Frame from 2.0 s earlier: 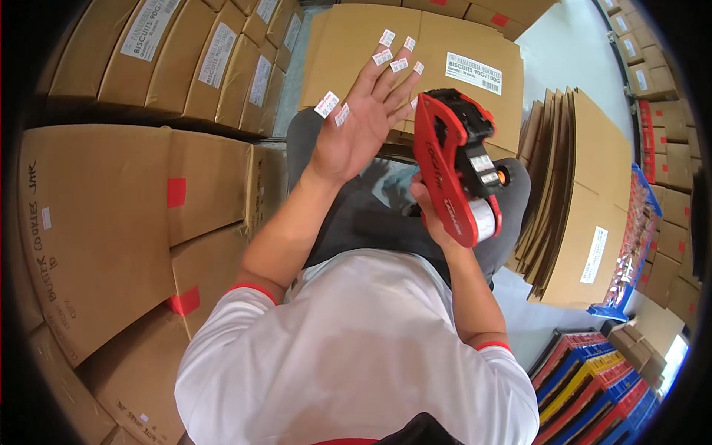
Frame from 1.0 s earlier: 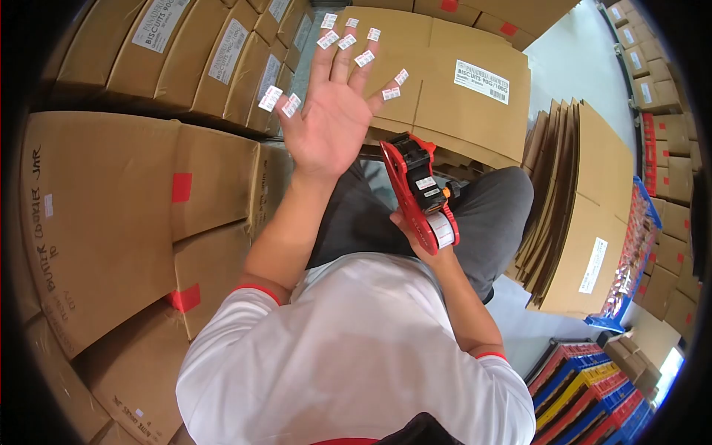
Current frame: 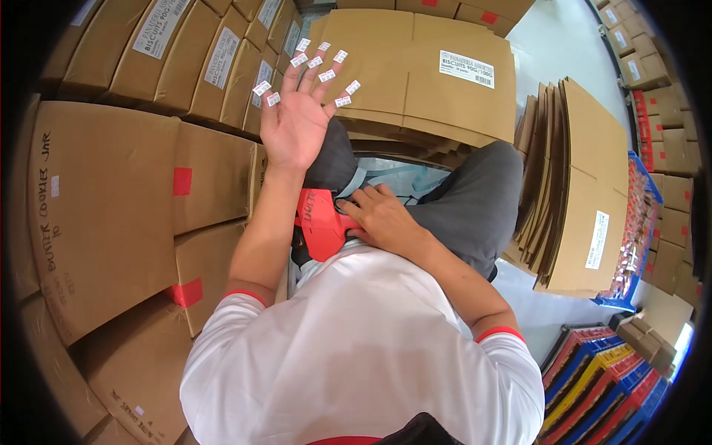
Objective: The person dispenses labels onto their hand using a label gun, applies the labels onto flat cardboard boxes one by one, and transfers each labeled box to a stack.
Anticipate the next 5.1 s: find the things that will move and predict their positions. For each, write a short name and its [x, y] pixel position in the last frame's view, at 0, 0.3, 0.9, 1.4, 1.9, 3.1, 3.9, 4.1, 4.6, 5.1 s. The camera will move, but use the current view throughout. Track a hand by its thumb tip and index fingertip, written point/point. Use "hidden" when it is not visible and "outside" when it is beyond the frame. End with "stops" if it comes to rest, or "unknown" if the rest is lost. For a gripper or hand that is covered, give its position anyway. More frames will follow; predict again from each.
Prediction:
flat cardboard box: [412, 71] [412, 71] [412, 71] [412, 71] [412, 71] [411, 65] [593, 183] [594, 175] stops
small white price label: [353, 87] [366, 98] [392, 112] [484, 70] [489, 78] hidden hidden hidden hidden hidden
small white price label: [343, 101] [355, 111] [371, 111] [382, 111] [357, 106] [379, 120] [386, 114] [380, 109] [369, 102] [374, 109]
small white price label: [340, 56] [355, 65] [374, 70] [386, 74] [365, 79] [393, 94] [393, 80] [385, 74] [373, 67] [383, 71]
small white price label: [327, 76] [340, 84] [359, 85] [372, 87] [350, 88] [376, 101] [378, 93] [370, 89] [359, 83] [371, 86]
bunch of small white price labels: [307, 60] [321, 66] [342, 68] [357, 70] [337, 71] [364, 82] [363, 75] [355, 74] [342, 70] [356, 73]
left hand: [262, 89]/[308, 49] [274, 94]/[323, 56] unknown
right hand: [354, 233]/[343, 205] [355, 238]/[349, 207] [404, 110]/[404, 106] [488, 67]/[485, 68] [487, 75]/[489, 82] [502, 83]/[504, 91] [588, 284]/[592, 290] [599, 259]/[609, 266] [385, 111]/[385, 107] [382, 117]/[386, 113]

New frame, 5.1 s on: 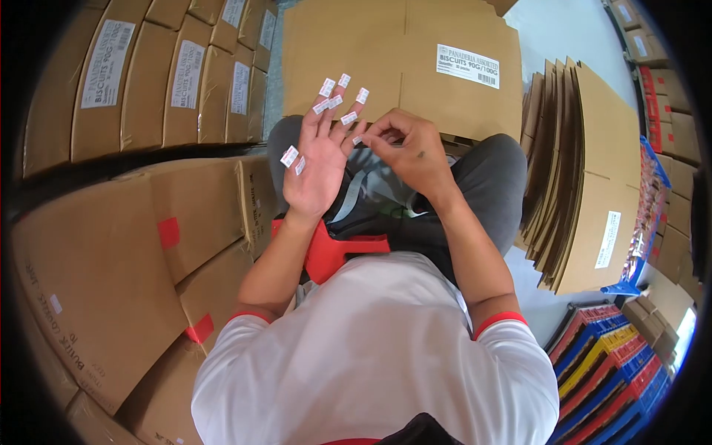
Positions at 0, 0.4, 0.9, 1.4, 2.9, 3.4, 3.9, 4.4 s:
flat cardboard box: [403, 65] [403, 65] [403, 65] [407, 68] [612, 172] stops
small white price label: [357, 140] [499, 74] [493, 77] hidden hidden hidden hidden hidden
small white price label: [363, 96] [362, 89] [370, 91] [366, 93] [383, 130] [375, 125] [485, 59] [484, 67]
small white price label: [349, 118] [350, 108] [356, 108] [352, 110] [359, 135] [350, 131] [353, 115] [360, 113]
bunch of small white price labels: [328, 103] [332, 95] [340, 94] [336, 96] [344, 109] [334, 107] [336, 99] [345, 96]
left hand: [297, 158]/[328, 91] [309, 137]/[330, 87] [318, 129]/[338, 87] [311, 133]/[333, 89] [311, 141]/[343, 97] [305, 140]/[337, 95] [313, 133]/[336, 91] [325, 123]/[345, 90]
right hand: [368, 141]/[373, 136] [499, 69]/[496, 71] [490, 72]/[492, 79] [506, 87]/[519, 93] [611, 237]/[620, 237] [391, 122]/[392, 114] [485, 55]/[483, 58] [482, 62]/[484, 69]

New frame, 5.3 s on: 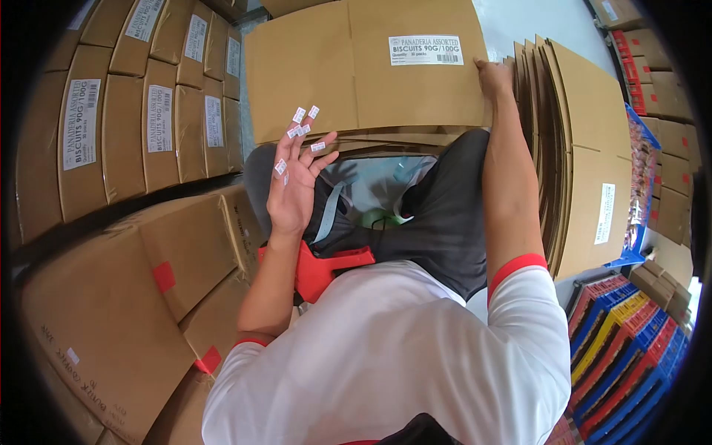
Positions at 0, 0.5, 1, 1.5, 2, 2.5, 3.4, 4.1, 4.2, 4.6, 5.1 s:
flat cardboard box: [362, 69] [561, 100] [600, 157] [600, 153] [600, 153] [600, 153] [600, 153] [600, 153] [600, 153] [600, 153] hidden
flat cardboard box: hidden [353, 69] [353, 69] [353, 69] [353, 69] [353, 69] [353, 69] [353, 64] [351, 62] [390, 61] [620, 153]
small white price label: [318, 146] [322, 155] [326, 156] [310, 160] [325, 153] [444, 45] [441, 49] hidden hidden hidden hidden
bunch of small white price labels: [299, 130] [303, 137] [305, 140] [289, 145] [311, 134] [314, 116] [318, 112] [314, 121] [315, 120] [330, 129] [340, 145]
left hand: [283, 165]/[299, 119] [284, 176]/[304, 124] [283, 182]/[305, 126] [276, 198]/[292, 130] [310, 202]/[312, 129] [321, 173]/[311, 120] [325, 165]/[314, 116] [318, 177]/[311, 124] [321, 176]/[312, 124] [331, 184]/[325, 129] [330, 183]/[333, 130]
right hand: [472, 60]/[476, 68] [631, 213]/[643, 210] [604, 271]/[610, 269] [331, 152]/[332, 149] [338, 147]/[340, 146] [443, 38]/[445, 44] [436, 46]/[453, 46] [452, 66]/[468, 67] [447, 58]/[455, 65] [474, 59]/[471, 51] [622, 264]/[634, 260]

